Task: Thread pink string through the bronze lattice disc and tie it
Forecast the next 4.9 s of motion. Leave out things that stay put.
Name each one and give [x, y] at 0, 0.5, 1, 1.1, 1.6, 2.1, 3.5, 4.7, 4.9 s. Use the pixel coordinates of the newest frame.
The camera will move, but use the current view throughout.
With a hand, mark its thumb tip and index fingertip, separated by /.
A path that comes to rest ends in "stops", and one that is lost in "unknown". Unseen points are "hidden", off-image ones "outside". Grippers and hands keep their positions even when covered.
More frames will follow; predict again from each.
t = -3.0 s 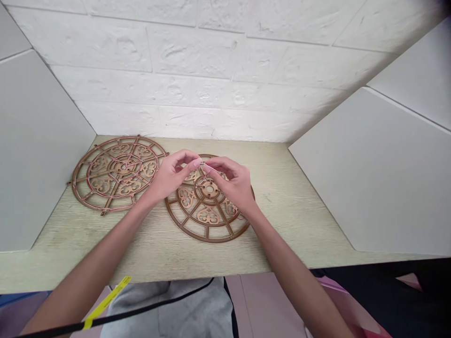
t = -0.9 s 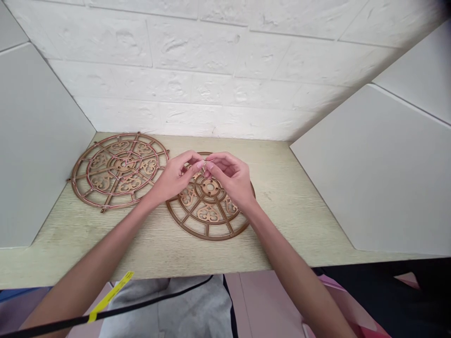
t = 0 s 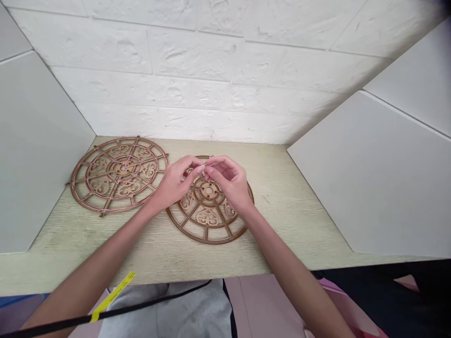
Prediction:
pink string: [205, 167] [205, 166] [207, 166] [207, 166] [208, 166] [207, 168] [201, 169] [200, 179] [199, 179]
left hand: [206, 167]/[206, 170] [203, 168]/[204, 170] [202, 167]/[202, 169] [201, 166]/[201, 168] [201, 171]/[203, 171] [201, 173]/[205, 172] [203, 164]/[199, 168] [205, 175]/[191, 188] [205, 173]/[191, 186]
right hand: [205, 168]/[206, 165] [205, 168]/[208, 161] [205, 169]/[209, 158] [206, 168]/[210, 158] [205, 170]/[211, 158] [206, 171]/[208, 161] [203, 170]/[203, 171] [199, 182]/[201, 185] [200, 180]/[202, 183]

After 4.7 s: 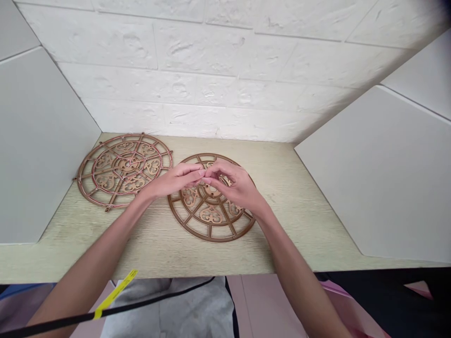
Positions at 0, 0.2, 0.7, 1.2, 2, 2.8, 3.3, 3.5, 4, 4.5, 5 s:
pink string: [204, 176] [204, 176] [203, 174] [204, 169] [203, 173] [208, 170] [208, 169] stops
left hand: [210, 172]/[195, 184] [210, 170]/[195, 183] [208, 164]/[196, 176] [205, 164]/[197, 175] [203, 163]/[197, 173] [207, 167]/[207, 168] [206, 167]/[208, 169] [206, 168]/[208, 168] [207, 168]/[208, 170] [205, 168]/[206, 170] [203, 170]/[202, 172]
right hand: [204, 178]/[206, 182] [205, 177]/[206, 180] [206, 173]/[207, 174] [208, 171]/[206, 171] [203, 178]/[198, 175] [208, 167]/[208, 162] [210, 165]/[206, 166] [210, 166]/[206, 167] [211, 167]/[206, 170] stops

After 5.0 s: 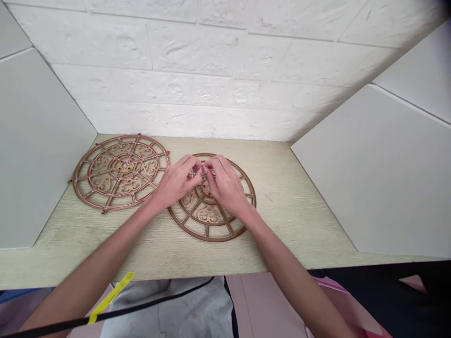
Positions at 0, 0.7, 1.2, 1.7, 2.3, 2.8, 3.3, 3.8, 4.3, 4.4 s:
left hand: [200, 171]/[199, 173] [197, 174]/[194, 178] [202, 168]/[201, 169] [201, 167]/[200, 172] [203, 166]/[204, 169] [204, 165]/[204, 170] [203, 162]/[203, 172] [205, 163]/[205, 164] [206, 164]/[203, 172] [206, 165]/[203, 174]

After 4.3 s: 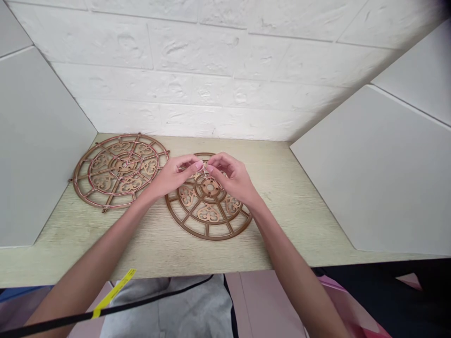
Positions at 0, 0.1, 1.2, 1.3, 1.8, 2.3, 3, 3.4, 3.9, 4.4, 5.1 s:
pink string: [204, 170] [204, 170] [206, 180] [207, 180] [204, 181] [201, 174] [202, 172] [204, 168] [204, 169] [206, 170] [205, 172]
right hand: [205, 167]/[208, 167] [205, 168]/[207, 168] [203, 171]/[204, 177] [204, 169]/[207, 177] [201, 171]/[206, 178] [206, 169]/[201, 174] [205, 166]/[203, 174] [208, 163]/[208, 171] [206, 164]/[207, 173] stops

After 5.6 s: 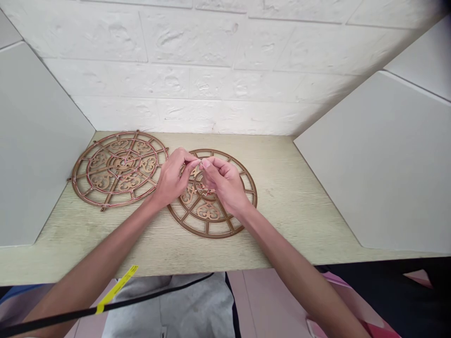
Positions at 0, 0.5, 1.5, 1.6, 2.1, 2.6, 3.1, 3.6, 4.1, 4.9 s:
left hand: [198, 161]/[196, 166] [196, 154]/[196, 166] [196, 159]/[194, 169] [193, 155]/[191, 166] [186, 143]/[177, 158] [195, 153]/[193, 161] [204, 161]/[204, 165] [200, 157]/[203, 161] [201, 158]/[199, 164] [199, 157]/[196, 166]
right hand: [202, 160]/[202, 170] [205, 161]/[202, 169] [203, 159]/[201, 171] [209, 154]/[199, 166] [198, 174]/[202, 172] [207, 164]/[209, 160] [205, 162]/[206, 162] [201, 164]/[201, 166] [201, 165]/[200, 168] [199, 168]/[196, 170]

